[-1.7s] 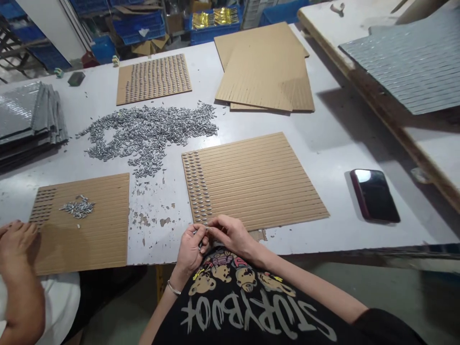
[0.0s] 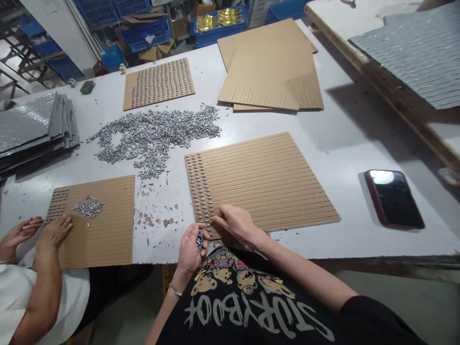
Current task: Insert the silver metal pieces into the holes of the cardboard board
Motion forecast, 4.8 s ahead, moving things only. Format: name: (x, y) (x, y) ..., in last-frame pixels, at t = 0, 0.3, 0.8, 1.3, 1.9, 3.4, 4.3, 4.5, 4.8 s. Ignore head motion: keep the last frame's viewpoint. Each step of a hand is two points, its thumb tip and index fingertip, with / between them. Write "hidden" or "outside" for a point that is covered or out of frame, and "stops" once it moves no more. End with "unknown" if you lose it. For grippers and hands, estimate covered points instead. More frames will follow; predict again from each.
handful of silver metal pieces: (200, 241) (212, 246) (211, 250) (193, 242) (194, 240) (198, 251) (195, 252) (196, 254) (204, 253)
left hand: (198, 225)/(204, 226) (209, 228)/(217, 225) (211, 233)/(213, 241) (193, 228)/(198, 228) (192, 227)/(197, 226) (199, 237)/(204, 234) (196, 237)/(199, 232) (198, 237)/(198, 237) (205, 237)/(207, 241)
right hand: (215, 215)/(223, 218) (219, 236)/(215, 236) (220, 233)/(222, 239) (217, 221)/(222, 225) (217, 218)/(220, 220) (224, 225)/(223, 228) (217, 228)/(218, 228) (219, 227)/(218, 225) (215, 241)/(213, 242)

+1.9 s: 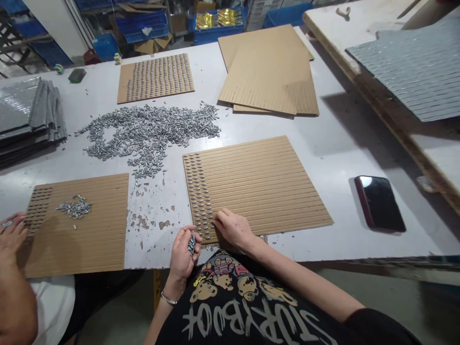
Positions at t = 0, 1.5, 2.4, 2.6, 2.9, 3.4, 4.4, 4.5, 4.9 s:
handful of silver metal pieces: (192, 244) (195, 256) (192, 257) (193, 258) (202, 258) (207, 263) (187, 249) (187, 249) (185, 236)
left hand: (190, 230)/(194, 229) (198, 241)/(202, 237) (194, 241)/(197, 235) (196, 241)/(195, 241) (204, 241)/(205, 245) (213, 248)/(212, 255) (186, 233)/(188, 232) (187, 233)/(187, 233) (189, 218)/(188, 218)
right hand: (215, 221)/(217, 222) (223, 229)/(222, 232) (215, 231)/(215, 231) (216, 230)/(216, 228) (214, 245)/(211, 246) (219, 253)/(218, 254) (217, 236)/(219, 239) (216, 235)/(219, 239) (210, 221)/(211, 223)

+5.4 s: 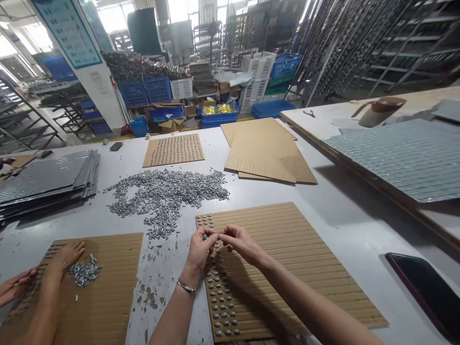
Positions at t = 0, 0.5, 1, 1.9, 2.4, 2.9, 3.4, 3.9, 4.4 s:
handful of silver metal pieces: (205, 239) (188, 220) (193, 220) (207, 228) (180, 221) (187, 220) (193, 222) (195, 223) (204, 228)
left hand: (218, 234)/(214, 236) (187, 211)/(188, 210) (193, 211)/(196, 208) (209, 220)/(213, 209) (176, 213)/(176, 211) (188, 211)/(188, 208) (194, 211)/(193, 212) (197, 212)/(196, 213) (208, 216)/(208, 217)
right hand: (218, 236)/(221, 239) (220, 215)/(219, 216) (218, 214)/(219, 216) (210, 214)/(211, 218) (212, 212)/(210, 214) (207, 207)/(206, 207) (220, 218)/(221, 220) (220, 217)/(221, 216) (215, 215)/(217, 219)

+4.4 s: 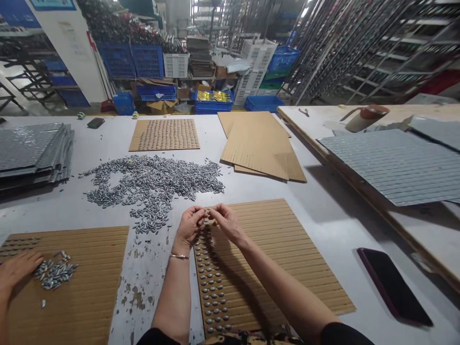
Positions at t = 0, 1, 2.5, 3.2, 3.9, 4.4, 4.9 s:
handful of silver metal pieces: (198, 223) (184, 216) (182, 221) (180, 216) (181, 219) stops
left hand: (203, 211)/(202, 212) (184, 204)/(188, 204) (182, 208)/(182, 209) (178, 207)/(179, 209) (178, 206)/(181, 210) (174, 210)/(189, 212) (182, 211)/(185, 211)
right hand: (211, 210)/(212, 213) (213, 213)/(213, 212) (212, 219)/(213, 222) (219, 194)/(222, 188) (209, 189)/(210, 190) (185, 222)/(182, 225) (182, 218)/(179, 218)

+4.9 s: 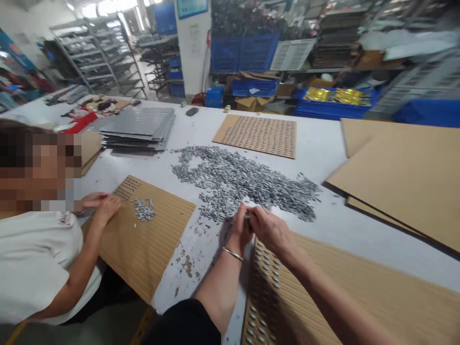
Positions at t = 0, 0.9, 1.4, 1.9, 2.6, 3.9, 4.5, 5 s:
handful of silver metal pieces: (248, 218) (251, 216) (250, 216) (261, 223) (252, 214) (270, 261) (246, 245) (255, 255)
left hand: (253, 209)/(255, 210) (260, 209)/(257, 204) (259, 207)/(257, 205) (273, 216)/(268, 218) (257, 204)/(259, 207) (291, 262)/(280, 255) (252, 236)/(252, 235) (265, 243)/(261, 247)
right hand: (250, 215)/(246, 213) (286, 237)/(286, 240) (286, 238)/(283, 241) (285, 229)/(283, 226) (290, 242)/(290, 248) (296, 264)/(288, 261) (294, 249)/(290, 252) (286, 245)/(284, 239)

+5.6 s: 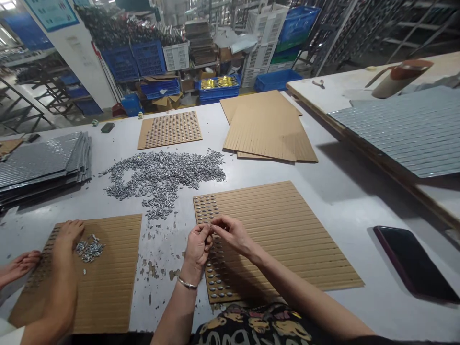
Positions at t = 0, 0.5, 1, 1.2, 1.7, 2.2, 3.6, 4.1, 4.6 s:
handful of silver metal pieces: (205, 240) (220, 254) (199, 242) (197, 240) (205, 242) (203, 239) (197, 243) (205, 251) (208, 242)
left hand: (210, 225)/(209, 230) (222, 235)/(221, 240) (199, 229)/(199, 231) (197, 227)/(199, 230) (204, 226)/(207, 229) (204, 226)/(205, 225) (196, 230)/(198, 235) (209, 238)/(207, 234) (215, 233)/(213, 235)
right hand: (213, 226)/(211, 227) (225, 238)/(224, 238) (223, 216)/(221, 218) (219, 216)/(219, 219) (215, 226)/(213, 228) (225, 216)/(225, 219) (220, 223)/(219, 225) (218, 232)/(216, 234) (221, 232)/(220, 234)

